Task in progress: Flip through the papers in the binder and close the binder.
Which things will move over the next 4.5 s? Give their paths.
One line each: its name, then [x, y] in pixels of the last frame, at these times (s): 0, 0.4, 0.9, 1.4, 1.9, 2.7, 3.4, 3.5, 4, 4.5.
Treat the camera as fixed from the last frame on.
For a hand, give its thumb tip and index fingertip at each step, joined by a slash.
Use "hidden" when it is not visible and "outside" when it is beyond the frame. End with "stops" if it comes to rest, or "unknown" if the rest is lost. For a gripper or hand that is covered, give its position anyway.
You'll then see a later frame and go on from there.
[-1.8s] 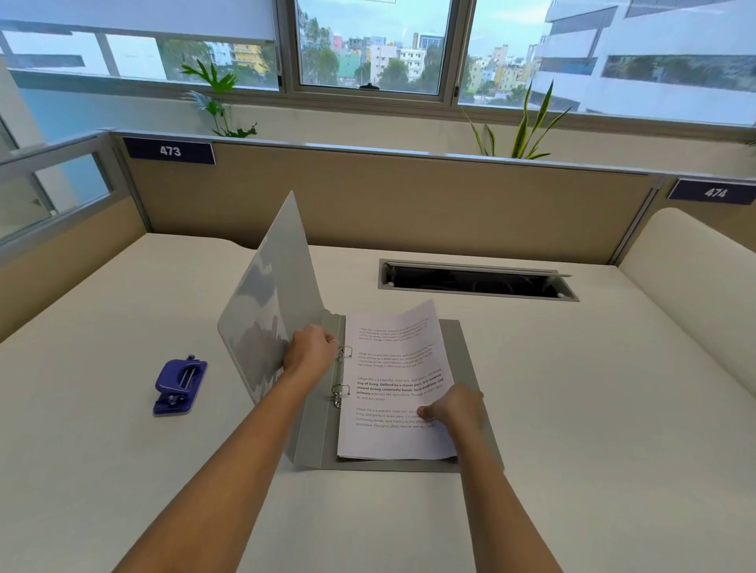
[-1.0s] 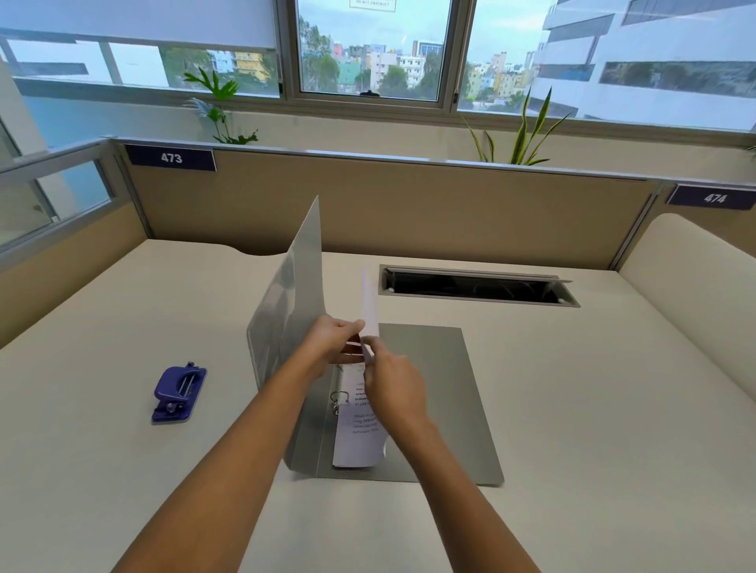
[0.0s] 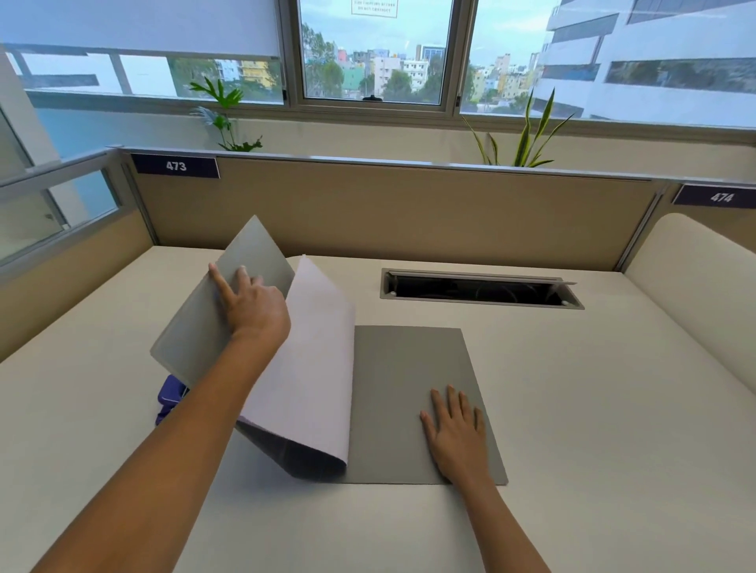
grey ring binder: [354, 390] [332, 386] [334, 393] [334, 393] [334, 393] [336, 395] [347, 395] [353, 396] [384, 398] [396, 395]
stack of printed punched papers: [310, 364] [346, 368] [367, 384] [369, 384] [368, 382] [365, 370] [370, 393] [376, 393] [410, 395] [422, 393]
left hand: [271, 304]/[261, 296] [312, 326]/[309, 339] [351, 320]/[360, 330] [363, 329]/[363, 332] [363, 324]/[370, 331] [314, 316]/[312, 293] [269, 333]/[272, 311] [273, 345]/[274, 323] [341, 368]/[319, 366] [385, 388]/[412, 370]
right hand: [431, 412]/[437, 384] [420, 373]/[431, 362] [341, 321]/[344, 324] [368, 327]/[363, 317] [356, 327]/[367, 321] [422, 352]/[411, 331] [478, 400]/[471, 380] [488, 397]/[481, 377] [519, 396]/[512, 373] [534, 399]/[528, 375]

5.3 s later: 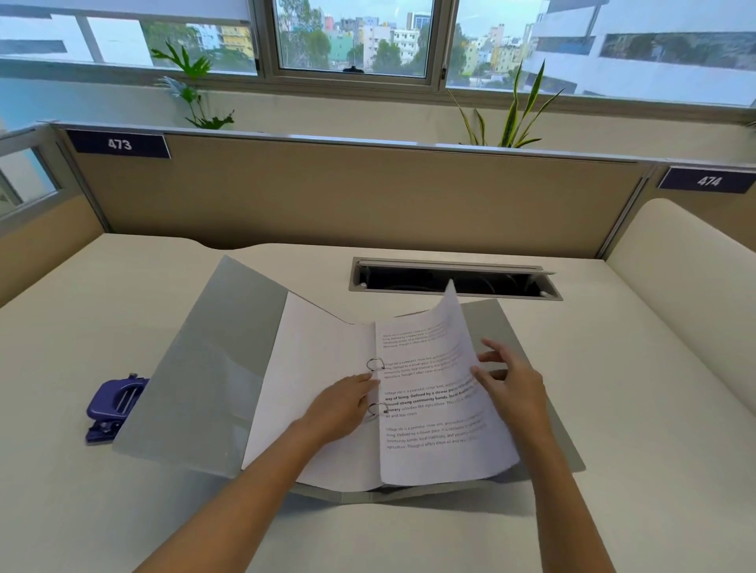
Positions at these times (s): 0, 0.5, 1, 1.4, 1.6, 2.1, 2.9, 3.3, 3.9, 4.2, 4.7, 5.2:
stack of printed punched papers: [384, 396] [376, 390] [377, 393] [379, 395] [378, 390] [373, 394] [375, 401] [379, 400] [379, 396] [365, 394] stops
left hand: [366, 392]/[380, 372] [391, 337]/[402, 343] [402, 345]/[419, 353] [395, 352]/[402, 351] [365, 341]/[368, 337] [279, 306]/[272, 296] [259, 357]/[267, 315] [363, 381]/[376, 356] [368, 377]/[370, 364] [383, 347]/[392, 351] [377, 318]/[397, 329] [389, 318]/[403, 327]
right hand: [470, 365]/[480, 339] [384, 368]/[401, 338] [395, 345]/[405, 335] [412, 352]/[405, 336] [439, 354]/[430, 334] [498, 399]/[492, 380] [498, 391]/[492, 372] [495, 391]/[489, 373] [478, 357]/[455, 361] [405, 352]/[403, 344] [386, 332]/[384, 332] [385, 319]/[371, 334]

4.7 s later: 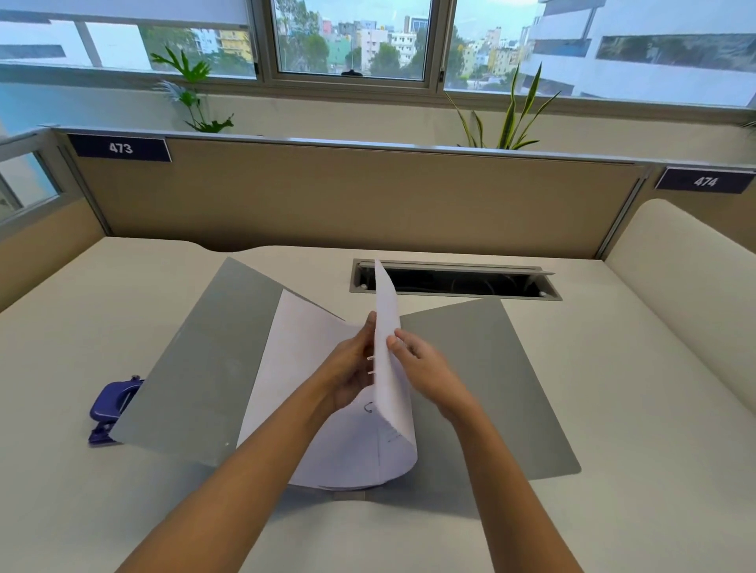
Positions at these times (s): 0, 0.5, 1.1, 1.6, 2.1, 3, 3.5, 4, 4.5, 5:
stack of printed punched papers: [360, 390] [363, 392] [363, 392] [360, 391] [364, 391] [374, 394] [377, 394] [344, 394] [312, 387] [313, 391]
left hand: [378, 318]/[398, 330] [390, 319]/[404, 327] [391, 322]/[398, 328] [386, 316]/[405, 327] [393, 327]/[406, 330] [254, 355]/[250, 356] [275, 345]/[264, 320] [376, 312]/[378, 327] [273, 318]/[278, 325] [240, 323]/[238, 297]
right hand: [387, 333]/[385, 332] [386, 319]/[372, 334] [381, 329]/[380, 326] [384, 336]/[387, 323] [393, 325]/[388, 323] [489, 390]/[479, 382] [480, 363]/[470, 356] [367, 339]/[356, 324] [443, 370]/[446, 354] [443, 402]/[449, 379]

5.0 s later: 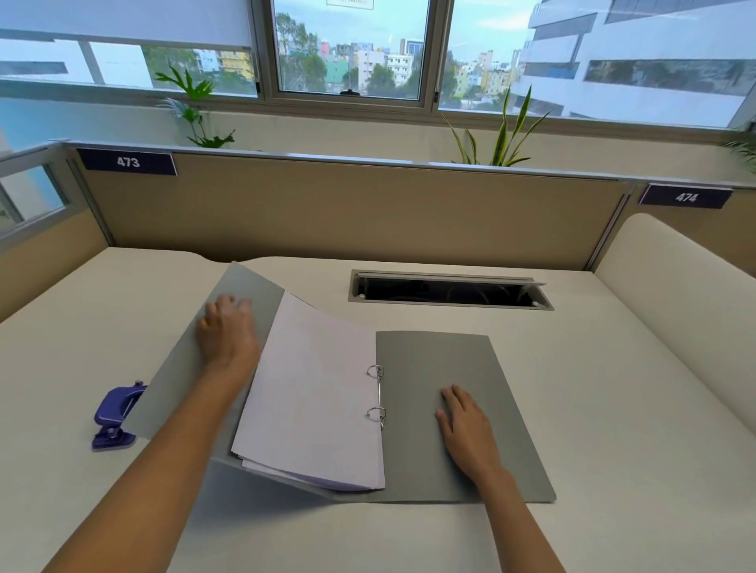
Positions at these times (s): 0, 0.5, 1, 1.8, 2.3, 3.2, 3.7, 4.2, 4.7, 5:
grey ring binder: [357, 402] [361, 403] [382, 406] [383, 406] [385, 409] [363, 416] [372, 425] [375, 417] stops
stack of printed punched papers: [313, 396] [329, 393] [363, 399] [368, 390] [370, 392] [415, 377] [421, 376] [406, 369] [401, 364] [419, 374]
left hand: [244, 329]/[242, 303] [247, 292]/[257, 294] [308, 279]/[317, 285] [302, 273]/[312, 275] [307, 274]/[314, 277] [254, 304]/[250, 264] [368, 370]/[364, 352] [392, 311]/[402, 329] [391, 316]/[410, 330] [359, 316]/[369, 328]
right hand: [439, 407]/[445, 384] [414, 387]/[420, 375] [349, 330]/[349, 348] [369, 365]/[374, 325] [341, 343]/[353, 342] [428, 356]/[428, 324] [432, 347]/[448, 296] [422, 321]/[403, 336] [420, 329]/[401, 335] [466, 333]/[454, 333]

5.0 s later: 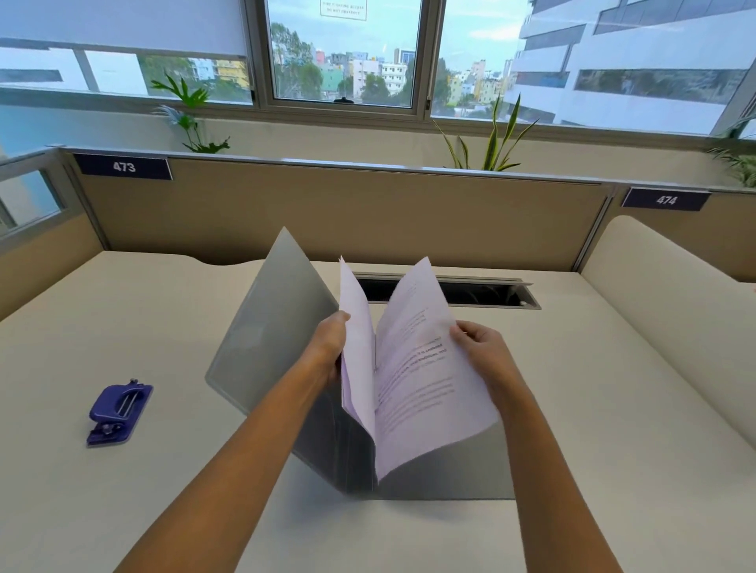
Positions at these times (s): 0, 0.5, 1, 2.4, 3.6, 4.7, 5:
stack of printed punched papers: [408, 369] [414, 396] [412, 398] [410, 384] [414, 399] [401, 384] [412, 385]
left hand: [348, 312]/[359, 324] [346, 314]/[359, 324] [349, 317]/[361, 327] [354, 312]/[362, 326] [353, 313]/[365, 327] [362, 316]/[375, 330] [345, 309]/[352, 322]
right hand: [451, 327]/[440, 328] [498, 397]/[498, 387] [474, 405]/[479, 386] [441, 341]/[430, 323] [439, 360]/[441, 344] [384, 330]/[386, 320] [468, 362]/[457, 354]

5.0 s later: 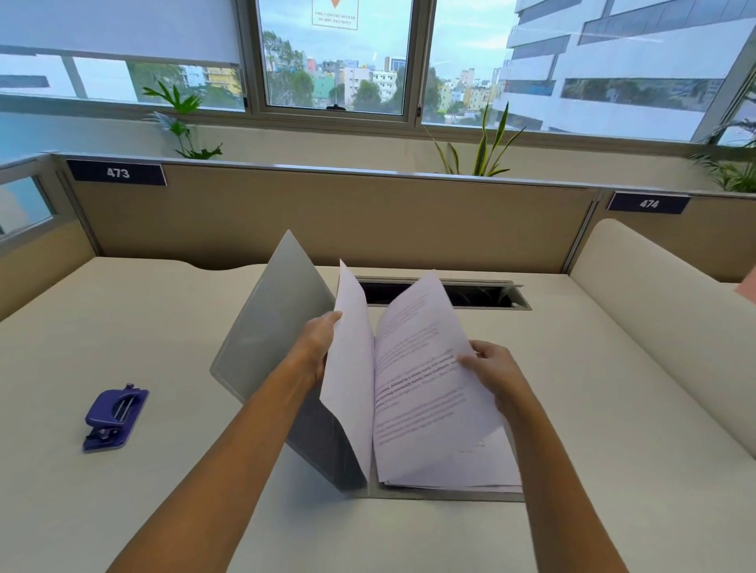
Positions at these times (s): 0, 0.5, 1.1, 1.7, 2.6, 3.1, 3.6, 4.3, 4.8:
grey ring binder: [360, 404] [360, 404] [360, 404] [365, 401] [393, 399] [448, 385] [448, 409] [418, 372] [358, 305]
stack of printed punched papers: [408, 384] [415, 401] [418, 399] [440, 397] [442, 411] [442, 411] hidden hidden hidden
left hand: [341, 310]/[349, 324] [348, 312]/[357, 324] [371, 298]/[396, 319] [278, 283]/[287, 259] [330, 273]/[337, 247] [410, 376]/[405, 352] [409, 412]/[383, 416] [373, 381]/[365, 385] [316, 308]/[310, 315]
right hand: [462, 361]/[451, 353] [503, 417]/[504, 400] [378, 317]/[397, 310] [488, 373]/[482, 359] [441, 427]/[439, 393] [512, 399]/[500, 404] [508, 422]/[521, 421] [474, 377]/[488, 373] [413, 310]/[422, 304]

